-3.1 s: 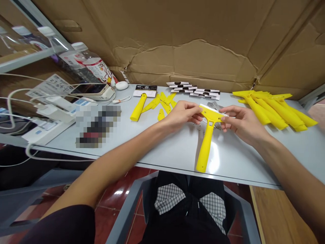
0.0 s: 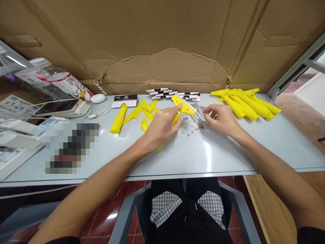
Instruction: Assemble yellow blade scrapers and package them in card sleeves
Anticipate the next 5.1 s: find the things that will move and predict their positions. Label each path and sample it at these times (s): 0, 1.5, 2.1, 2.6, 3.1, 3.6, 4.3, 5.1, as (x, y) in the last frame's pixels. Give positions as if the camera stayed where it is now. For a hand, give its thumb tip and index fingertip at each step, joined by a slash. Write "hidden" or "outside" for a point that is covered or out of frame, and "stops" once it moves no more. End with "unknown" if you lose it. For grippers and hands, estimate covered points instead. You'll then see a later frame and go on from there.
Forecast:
yellow blade scraper: (175, 120) (182, 124) (176, 120) (179, 123) (178, 122) (178, 122) (190, 126) (193, 128)
small metal screw post: hidden hidden hidden hidden hidden (192, 132) (199, 115) (197, 119)
left hand: (179, 119)/(183, 106) (182, 125)/(188, 115) (178, 120)/(184, 110) (179, 123)/(186, 114) (179, 123)/(186, 112) (179, 123)/(186, 112) (186, 133)/(196, 123) (187, 135)/(196, 127)
right hand: (206, 115)/(204, 116) (205, 122)/(202, 123) (199, 129)/(194, 132) (199, 128)/(195, 129) (201, 126)/(197, 127) (196, 130)/(192, 132) (199, 116)/(199, 116) (198, 120)/(198, 120)

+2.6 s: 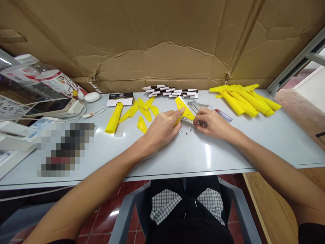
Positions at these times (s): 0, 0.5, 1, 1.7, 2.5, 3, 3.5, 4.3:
yellow blade scraper: (177, 121) (176, 120) (176, 120) (188, 124) (192, 126) stops
small metal screw post: hidden hidden (190, 130) (197, 112) (195, 116) (195, 118) hidden hidden
left hand: (177, 121)/(184, 112) (176, 121)/(183, 109) (177, 121)/(184, 110) (184, 131)/(194, 121) (185, 133)/(194, 125) stops
right hand: (198, 125)/(194, 127) (200, 123)/(195, 125) (195, 128)/(190, 130) (197, 113)/(198, 114) (196, 118)/(197, 118) (194, 120)/(202, 112) stops

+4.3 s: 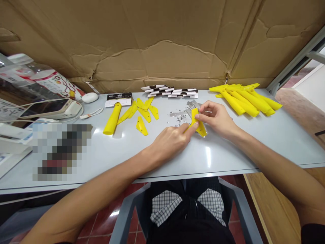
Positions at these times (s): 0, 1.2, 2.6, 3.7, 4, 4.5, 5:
yellow blade scraper: (192, 126) (193, 126) (191, 125) (190, 124) (190, 125) (189, 125) (170, 123)
left hand: (185, 135)/(195, 126) (185, 134)/(196, 125) (183, 132)/(192, 118) (184, 129)/(192, 114) (185, 129)/(192, 115) (184, 130)/(191, 116) (182, 116)/(184, 113)
right hand: (193, 118)/(201, 113) (194, 118)/(203, 113) (195, 119)/(203, 112) (194, 117)/(205, 113) (194, 117)/(205, 113) (194, 116)/(204, 114) (206, 113)/(204, 115)

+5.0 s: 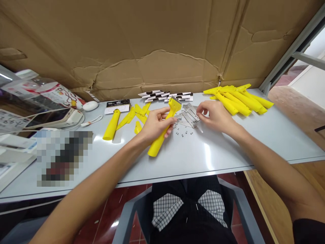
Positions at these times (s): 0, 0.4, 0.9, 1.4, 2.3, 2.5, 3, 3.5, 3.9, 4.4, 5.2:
yellow blade scraper: (165, 126) (166, 126) (166, 128) (166, 128) (169, 130) (169, 130) (170, 132) (172, 133) (172, 132) (173, 133) (170, 129)
small screwdriver with clear purple handle: hidden hidden hidden hidden (223, 117) (223, 117) (223, 117) (223, 117) (223, 117) (223, 117) (212, 112)
left hand: (177, 119)/(179, 116) (177, 120)/(170, 122) (176, 125)/(169, 130) (173, 127)/(167, 132) (180, 128)/(172, 134) (180, 128)/(172, 134) (183, 126)/(174, 133) (184, 126)/(177, 129) (184, 125)/(177, 127) (185, 126)/(178, 128) (180, 121)/(173, 122)
right hand: (199, 114)/(198, 116) (203, 119)/(198, 120) (208, 116)/(202, 116) (203, 118)/(202, 121) (190, 118)/(189, 121) (190, 117)/(190, 120) (190, 115)/(191, 118) (190, 115)/(190, 117) (191, 116)/(189, 117) (193, 118)/(192, 121) (212, 111)/(214, 107)

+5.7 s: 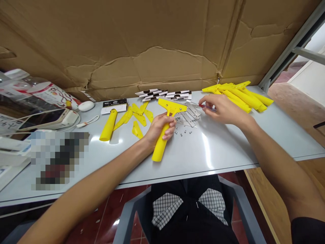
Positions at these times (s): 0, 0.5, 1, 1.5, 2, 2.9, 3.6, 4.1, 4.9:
small screwdriver with clear purple handle: (205, 106) (200, 111) (199, 111) (197, 113) (199, 111) (199, 110) (199, 111) (198, 111) (198, 108)
right hand: (205, 109)/(199, 108) (200, 113)/(194, 112) (199, 114)/(193, 112) (197, 116)/(189, 114) (198, 114)/(191, 112) (197, 110)/(196, 113) (198, 113)/(197, 112) (198, 113)/(194, 112) (199, 110)/(196, 113)

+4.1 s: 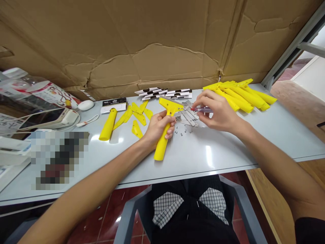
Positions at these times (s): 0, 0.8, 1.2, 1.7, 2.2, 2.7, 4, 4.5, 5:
right hand: (198, 113)/(194, 111) (200, 109)/(197, 112) (202, 110)/(198, 111) (197, 105)/(198, 107) (196, 110)/(193, 110) (197, 105)/(201, 108) (198, 114)/(197, 111) (198, 107)/(201, 107) (197, 103)/(205, 109)

